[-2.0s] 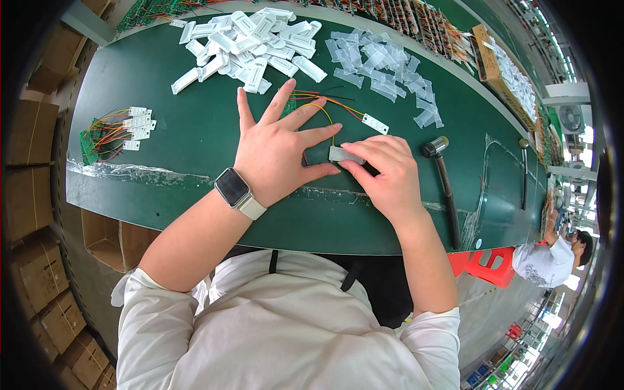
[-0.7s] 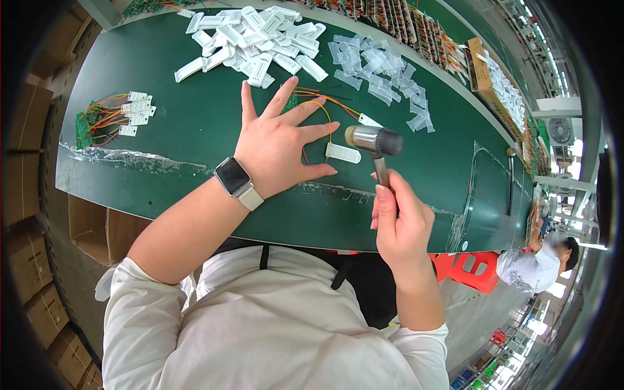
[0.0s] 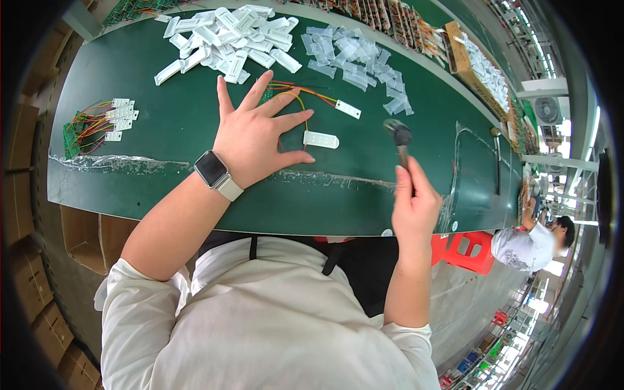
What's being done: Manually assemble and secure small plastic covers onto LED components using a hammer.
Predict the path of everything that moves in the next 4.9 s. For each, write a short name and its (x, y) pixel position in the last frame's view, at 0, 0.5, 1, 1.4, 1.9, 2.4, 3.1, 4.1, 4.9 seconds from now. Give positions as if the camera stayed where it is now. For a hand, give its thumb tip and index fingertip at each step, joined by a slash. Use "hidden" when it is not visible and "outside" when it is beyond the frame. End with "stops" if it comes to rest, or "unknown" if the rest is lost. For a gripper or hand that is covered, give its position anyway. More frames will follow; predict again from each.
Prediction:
black-handled mallet: (404, 161) (417, 173) (428, 184) stops
green circuit board with two wired LEDs: (289, 99) (282, 95) (279, 95) (283, 105) (278, 105) (277, 101) (281, 118) stops
white plastic housing: (286, 60) (286, 60) (294, 62) (341, 102) (370, 122) (362, 126) (331, 120) (329, 120) (325, 119)
left hand: (303, 156)/(310, 112) (305, 150)/(316, 128) (300, 147)/(306, 139) (292, 138)/(296, 135) (292, 111)/(302, 95) (288, 97)/(283, 92) (295, 110)/(292, 104) (295, 122)/(295, 115) (293, 117)/(301, 104)
right hand: (398, 168)/(404, 158) (393, 142)/(400, 127) (289, 72)/(299, 58) (343, 114)/(339, 95) (354, 124)/(364, 98) (344, 125)/(354, 115) (337, 130)/(346, 120) (332, 136)/(324, 124) (329, 130)/(324, 123)

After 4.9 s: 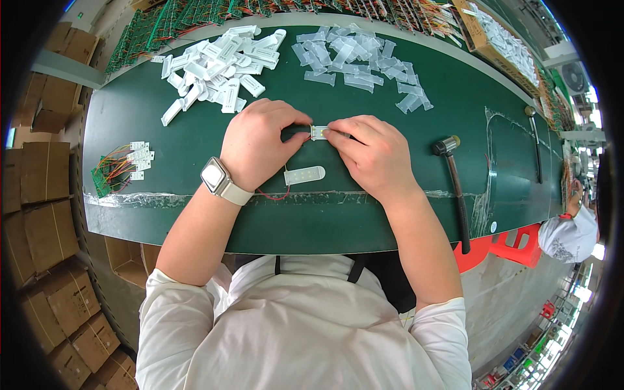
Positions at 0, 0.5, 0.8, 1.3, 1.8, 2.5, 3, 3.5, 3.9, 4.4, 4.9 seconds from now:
green circuit board with two wired LEDs: (288, 141) (285, 137) (274, 134) (287, 135) (288, 136) (290, 135) (290, 128) (292, 126) stops
clear plastic cover: (409, 102) (409, 102) (409, 102) (409, 102) (409, 102) (409, 102) (409, 102) (409, 103) (405, 132) (388, 144) (389, 137)
left hand: (299, 134)/(305, 120) (302, 146)/(313, 122) (308, 147)/(318, 119) (302, 143)/(312, 121) (304, 143)/(312, 120) (306, 144)/(314, 117) (315, 141)/(319, 113) (311, 146)/(316, 116) (317, 142)/(321, 113) stops
right hand: (339, 142)/(331, 135) (338, 143)/(331, 136) (337, 143)/(330, 136) (336, 143)/(329, 136) (337, 144)/(329, 136) (336, 142)/(329, 135) (342, 141)/(334, 130) (397, 109)/(407, 95) (410, 125)/(411, 121) (382, 143)/(384, 121) (386, 138)/(386, 122)

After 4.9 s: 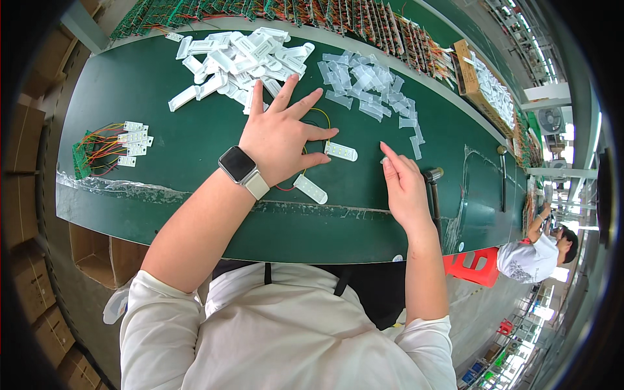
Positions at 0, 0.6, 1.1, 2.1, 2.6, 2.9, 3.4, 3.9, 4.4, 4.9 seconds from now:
clear plastic cover: (386, 162) (389, 165) (383, 160) (336, 148) (337, 149) (337, 150) (338, 150) (336, 148) (343, 151) (343, 151)
right hand: (382, 162)/(382, 148) (389, 172)/(392, 159) (382, 169)/(384, 152) (347, 161)/(340, 145) (349, 158)/(341, 146) (349, 160)/(342, 149) (344, 169)/(339, 151) (348, 166)/(339, 148) (418, 191)/(430, 177) (423, 207)/(412, 207)

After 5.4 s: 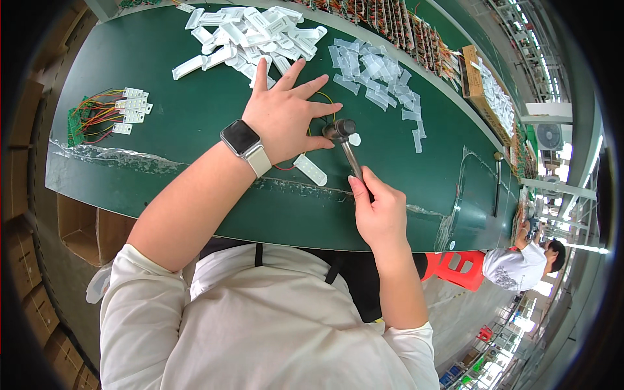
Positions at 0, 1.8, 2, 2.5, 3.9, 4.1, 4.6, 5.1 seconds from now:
black-handled mallet: (361, 175) (426, 195) stops
green circuit board with two wired LEDs: (309, 125) (311, 120) (299, 123) (298, 129) (427, 192) (476, 201) (467, 190) (483, 213)
clear plastic cover: (311, 170) (311, 170) (306, 169) (311, 165) (364, 197) (449, 217) (453, 202) hidden
white plastic housing: (346, 136) (339, 134) (334, 138) (330, 143) (404, 197) (448, 202) (458, 185) (470, 209)
clear plastic cover: (346, 136) (340, 133) (336, 138) (331, 144) (403, 196) (448, 202) (458, 185) (469, 208)
left hand: (321, 146)/(335, 107) (303, 92)/(309, 69) (260, 91)/(249, 66) (262, 106)/(252, 96) unknown
right hand: (352, 181)/(357, 170) (324, 137)/(331, 128) (316, 135)/(322, 129) (313, 142)/(322, 136) (435, 177)/(443, 169) (494, 203)/(496, 198) (479, 192)/(481, 190) (470, 192)/(480, 188)

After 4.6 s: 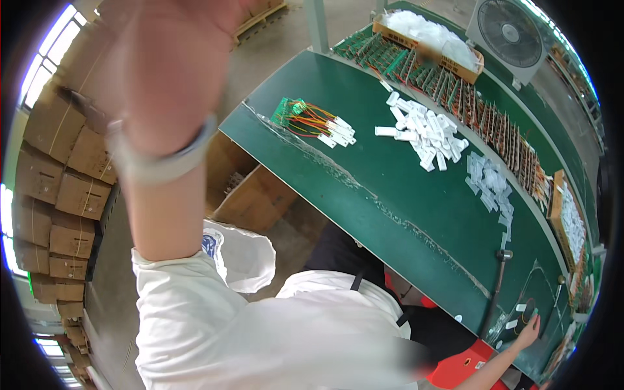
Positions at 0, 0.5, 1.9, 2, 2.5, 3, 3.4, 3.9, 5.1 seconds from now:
green circuit board with two wired LEDs: hidden hidden (381, 134) (385, 144) (337, 153) (419, 199) (416, 188) (419, 191) (427, 199)
white plastic housing: hidden hidden hidden hidden (430, 159) (457, 180) (465, 234) (462, 243) (453, 237)
left hand: (260, 39)/(288, 23) (274, 103)/(270, 103) (372, 126)/(375, 101) (371, 136)/(372, 114) (323, 143)/(326, 117) (415, 186)/(423, 153) (404, 175)/(412, 161) (431, 211)/(431, 204) (406, 202)/(421, 193)
right hand: (535, 318)/(538, 318) (529, 300)/(537, 297) (425, 169)/(431, 157) (425, 165)/(432, 155) (414, 163)/(424, 158) (454, 187)/(457, 176) (455, 252)/(466, 238) (465, 250)/(467, 242) (457, 251)/(461, 239)

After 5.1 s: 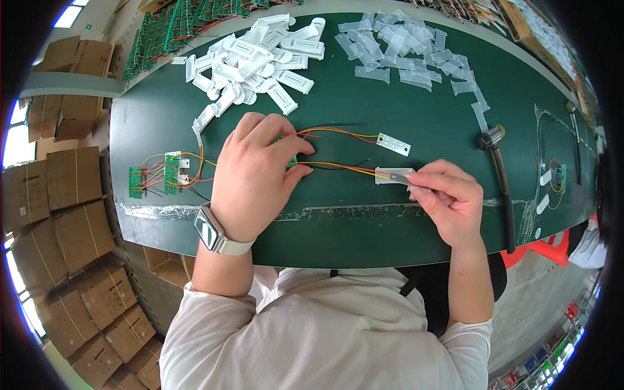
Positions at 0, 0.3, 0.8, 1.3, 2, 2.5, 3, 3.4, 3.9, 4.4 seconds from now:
green circuit board with two wired LEDs: (317, 151) (318, 152) (318, 153) (312, 146) (306, 136) (321, 138) (324, 134) (325, 131) (340, 136) (337, 136)
white plastic housing: (394, 175) (394, 175) (393, 174) (391, 175) (388, 173) (381, 161) (379, 159) (375, 158) stops
left hand: (299, 171)/(304, 149) (298, 172)/(300, 159) (302, 160)/(293, 154) (292, 161)/(284, 151) (357, 175)/(356, 172) (355, 168)/(356, 157) (351, 163)/(357, 148) (352, 171)/(361, 142) (357, 172)/(359, 139) (363, 172)/(360, 139)
right hand: (413, 187)/(407, 171) (412, 197)/(407, 180) (410, 178)/(403, 171) (401, 183)/(389, 175) (396, 189)/(391, 173) (388, 168)/(382, 161) (381, 168)/(377, 159) stops

